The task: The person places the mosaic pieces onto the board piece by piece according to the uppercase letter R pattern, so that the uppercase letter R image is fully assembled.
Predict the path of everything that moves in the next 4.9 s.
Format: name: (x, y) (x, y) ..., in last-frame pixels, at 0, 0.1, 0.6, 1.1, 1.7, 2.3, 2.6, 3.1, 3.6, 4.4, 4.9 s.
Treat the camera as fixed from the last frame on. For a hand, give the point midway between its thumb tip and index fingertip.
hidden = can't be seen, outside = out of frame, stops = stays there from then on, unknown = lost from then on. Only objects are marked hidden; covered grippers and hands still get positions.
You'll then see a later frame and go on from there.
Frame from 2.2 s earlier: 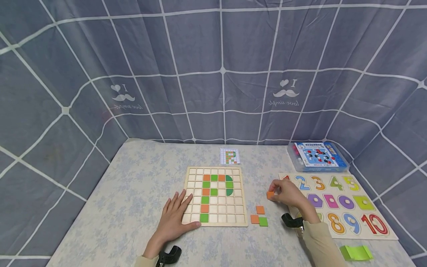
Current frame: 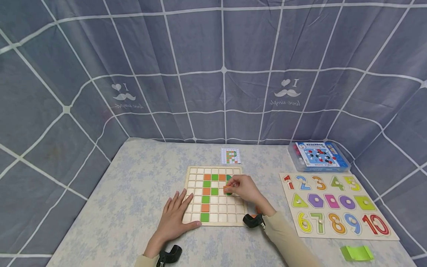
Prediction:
right hand: (224, 190) (222, 189) (219, 191) (219, 191) (220, 191) (220, 191) (222, 190) (237, 186) (254, 191) (257, 201) (257, 205)

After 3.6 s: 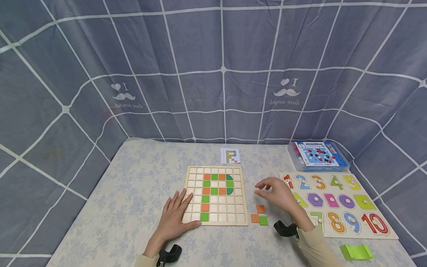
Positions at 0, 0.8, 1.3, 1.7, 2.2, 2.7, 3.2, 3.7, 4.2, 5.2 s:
orange square mosaic tile: (260, 209) (260, 209) (260, 209) (260, 209) (261, 209) (261, 209) (261, 209) (261, 209) (260, 208) (236, 200)
right hand: (253, 191) (257, 201) (256, 204) (256, 206) (256, 207) (256, 208) (257, 210) (258, 210) (256, 209) (232, 201)

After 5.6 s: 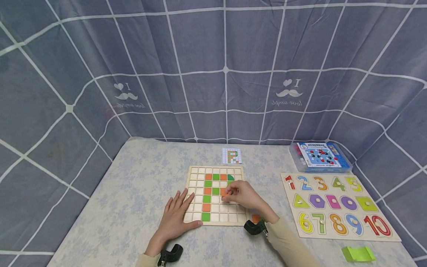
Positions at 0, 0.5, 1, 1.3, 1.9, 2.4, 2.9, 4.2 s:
orange square mosaic tile: (226, 199) (218, 198) stops
right hand: (222, 199) (214, 199) (212, 199) (213, 199) (214, 198) (214, 199) (220, 197) (259, 209)

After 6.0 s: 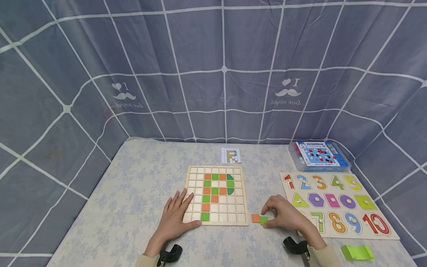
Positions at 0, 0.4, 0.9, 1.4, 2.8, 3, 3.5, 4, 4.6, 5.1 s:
green square mosaic tile: (264, 220) (264, 221) (265, 221) (262, 218) (225, 204) (224, 205) stops
right hand: (261, 222) (261, 223) (261, 224) (259, 219) (223, 204) (221, 205) (221, 208) (221, 206) (233, 206) (250, 206)

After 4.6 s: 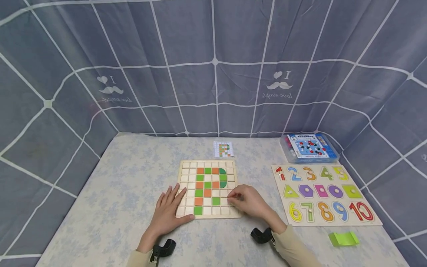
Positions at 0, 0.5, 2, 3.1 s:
right hand: (226, 200) (242, 200) (243, 213) (244, 211)

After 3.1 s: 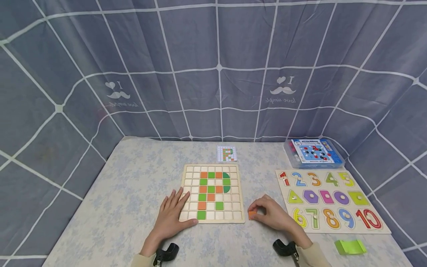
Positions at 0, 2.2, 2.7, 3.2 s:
orange square mosaic tile: (252, 214) (229, 213) stops
right hand: (247, 215) (224, 215) stops

